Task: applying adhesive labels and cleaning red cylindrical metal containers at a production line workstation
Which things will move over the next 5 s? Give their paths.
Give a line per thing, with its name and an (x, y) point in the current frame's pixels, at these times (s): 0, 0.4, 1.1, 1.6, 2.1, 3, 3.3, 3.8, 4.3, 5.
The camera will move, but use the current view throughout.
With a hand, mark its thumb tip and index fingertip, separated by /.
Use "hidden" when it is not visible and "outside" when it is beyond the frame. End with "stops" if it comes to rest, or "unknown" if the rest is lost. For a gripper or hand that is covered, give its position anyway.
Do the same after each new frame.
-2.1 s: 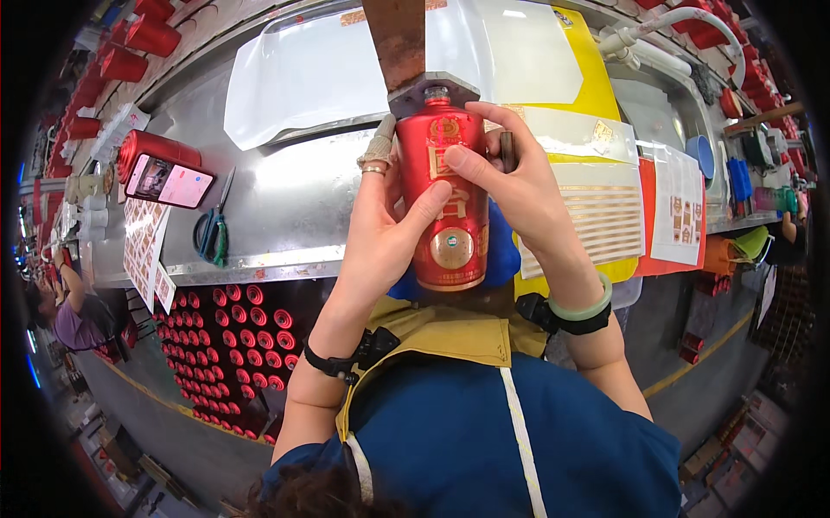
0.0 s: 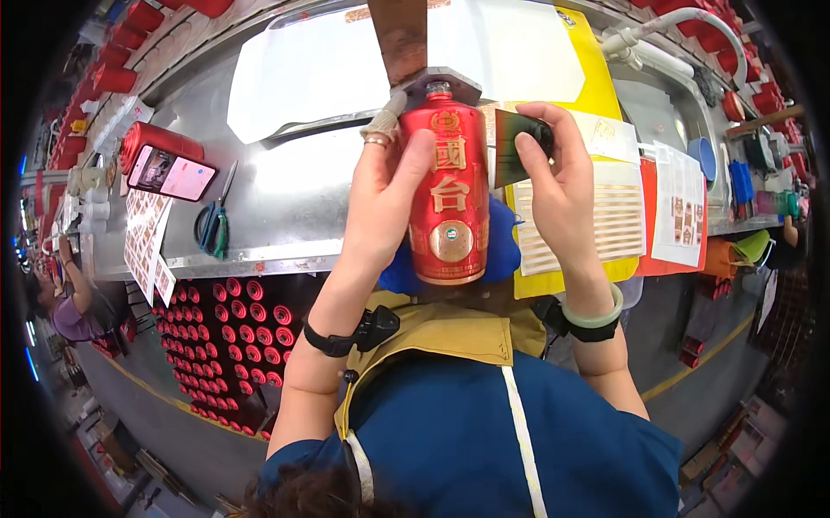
dark green scraper: (520, 146) (507, 147) (510, 151) (508, 142) (517, 135) (540, 118) (538, 163) (508, 186) (510, 175) (515, 184)
left hand: (419, 132)/(406, 99) (431, 139)/(418, 99) (442, 147)/(416, 101) (424, 130)/(422, 102) (359, 172)/(387, 146) (453, 243)/(436, 167) (473, 278)/(472, 200) (455, 270)/(405, 167) (463, 280)/(408, 170) (463, 197)/(429, 132)
right hand: (515, 138)/(515, 115) (453, 144)/(473, 107) (453, 149)/(468, 115) (471, 126)/(482, 107) (453, 158)/(435, 148) (543, 114)/(553, 93) (545, 154)/(554, 131) (455, 192)/(484, 175) (460, 171)/(485, 171) (485, 164)/(491, 180)

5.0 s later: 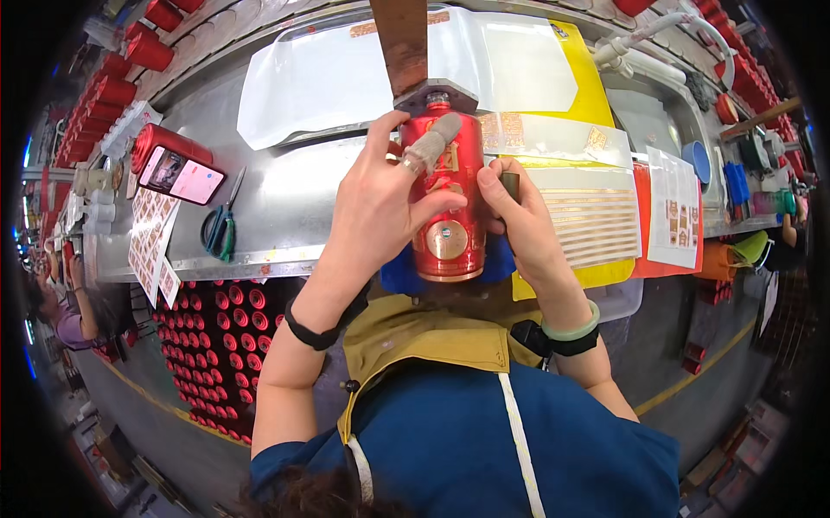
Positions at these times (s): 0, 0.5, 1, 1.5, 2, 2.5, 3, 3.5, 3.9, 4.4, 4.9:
dark green scraper: (510, 188) (525, 208) (446, 124) (440, 122) (434, 119) (428, 117) (444, 91) (473, 48) (561, 150) (556, 177) (540, 190)
left hand: (460, 201)/(428, 140) (453, 243)/(431, 165) (456, 266)/(408, 191) (443, 261)/(392, 189) (432, 263)/(402, 194) (434, 267)/(416, 214) (441, 264)/(396, 196) (445, 266)/(382, 186) (463, 223)/(423, 152) (447, 195)/(432, 137) (449, 258)/(445, 186)
right hand: (480, 169)/(486, 185) (505, 155)/(493, 159) (485, 137)/(468, 118) (460, 209)/(434, 208) (450, 222)/(430, 218) (451, 140)/(440, 123) (460, 128)/(452, 111) (478, 66)/(475, 49) (560, 148)/(569, 125) (561, 170)/(571, 151) (546, 180)/(555, 161)

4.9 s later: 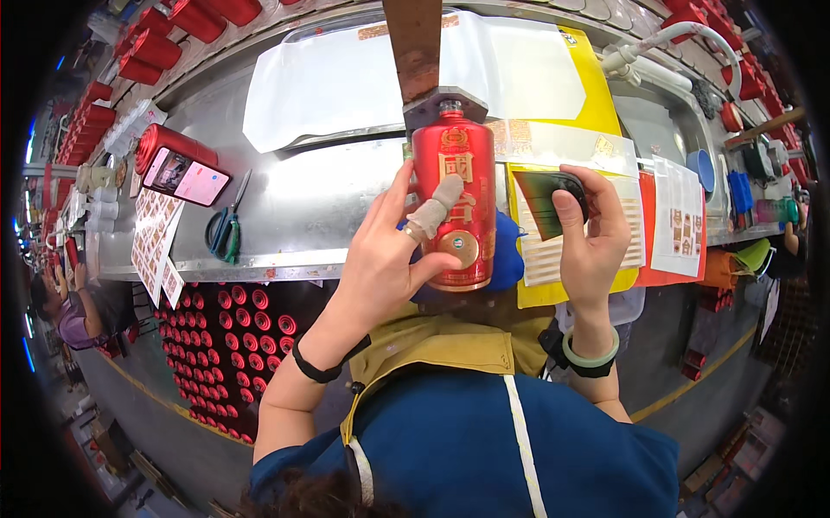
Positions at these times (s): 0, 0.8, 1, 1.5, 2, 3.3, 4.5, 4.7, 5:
dark green scraper: (550, 201) (556, 212) (559, 212) (472, 136) (459, 134) (464, 254) (614, 176) hidden hidden
left hand: (458, 266)/(456, 194) (486, 286)/(483, 195) (488, 276)/(478, 185) (467, 298)/(434, 210) (454, 266)/(388, 195) (461, 268)/(406, 204) (468, 272)/(422, 199) stops
right hand: (557, 191)/(566, 172) (563, 200)/(571, 180) (567, 201)/(575, 180) (491, 151)/(483, 131) (466, 146)/(454, 138) (493, 266)/(477, 256) (605, 174)/(598, 154) (620, 176)/(601, 152) (616, 169)/(590, 144)

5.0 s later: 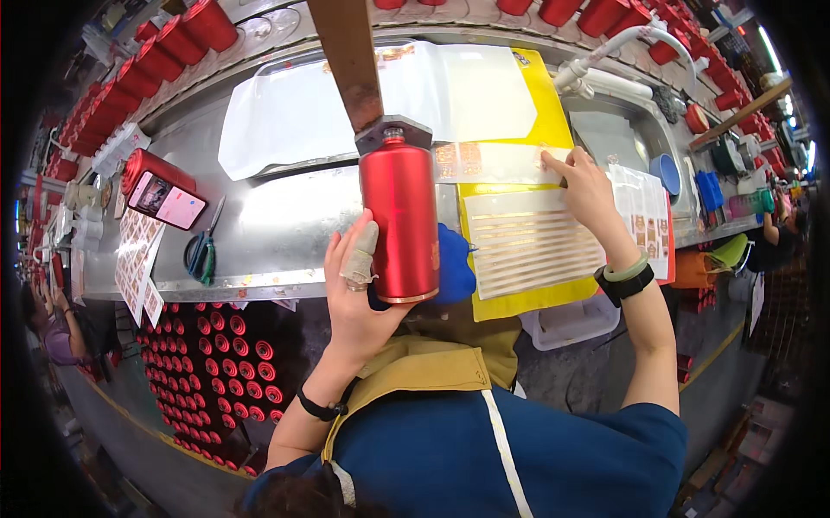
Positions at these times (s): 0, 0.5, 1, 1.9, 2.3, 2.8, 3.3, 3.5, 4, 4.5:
dark green scraper: hidden hidden hidden (462, 180) (456, 160) (458, 169) (457, 171) (459, 171) (429, 272) (430, 273)
gold square-seal decal: (546, 163) (564, 146) (581, 140) (383, 209) (394, 201) stops
left hand: (423, 289)/(375, 222) (421, 288)/(377, 223) (422, 290)/(378, 227) (424, 288)/(366, 192) (416, 216)/(387, 172) (415, 212)/(386, 174) (413, 215)/(382, 173) (411, 213)/(382, 171) (395, 211)/(375, 167) (395, 211)/(376, 170)
right hand: (572, 181)/(544, 159) (559, 148)/(575, 150) (579, 135)/(586, 135) (425, 194)/(436, 186) (412, 168)/(424, 163) (400, 178)/(429, 165) (401, 174)/(429, 164) (406, 173)/(427, 165) (429, 256)/(425, 234) (428, 257)/(426, 236)

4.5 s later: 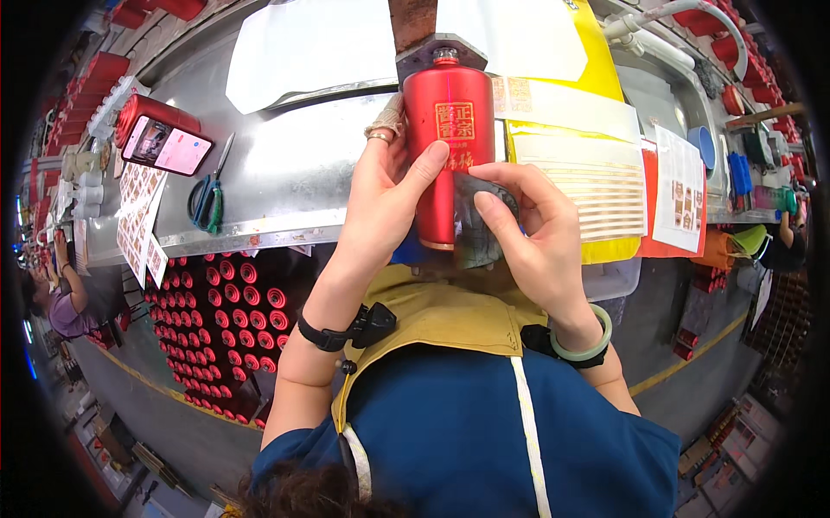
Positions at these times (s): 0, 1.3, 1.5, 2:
dark green scraper: (482, 219) (523, 151) (514, 129) (513, 113)
left hand: (447, 143)/(418, 97) (455, 151)/(412, 95) (466, 155)/(421, 99) (462, 151)/(422, 101)
right hand: (481, 199)/(479, 175) (529, 123)/(512, 105) (480, 108)/(486, 105) (458, 110)/(478, 100)

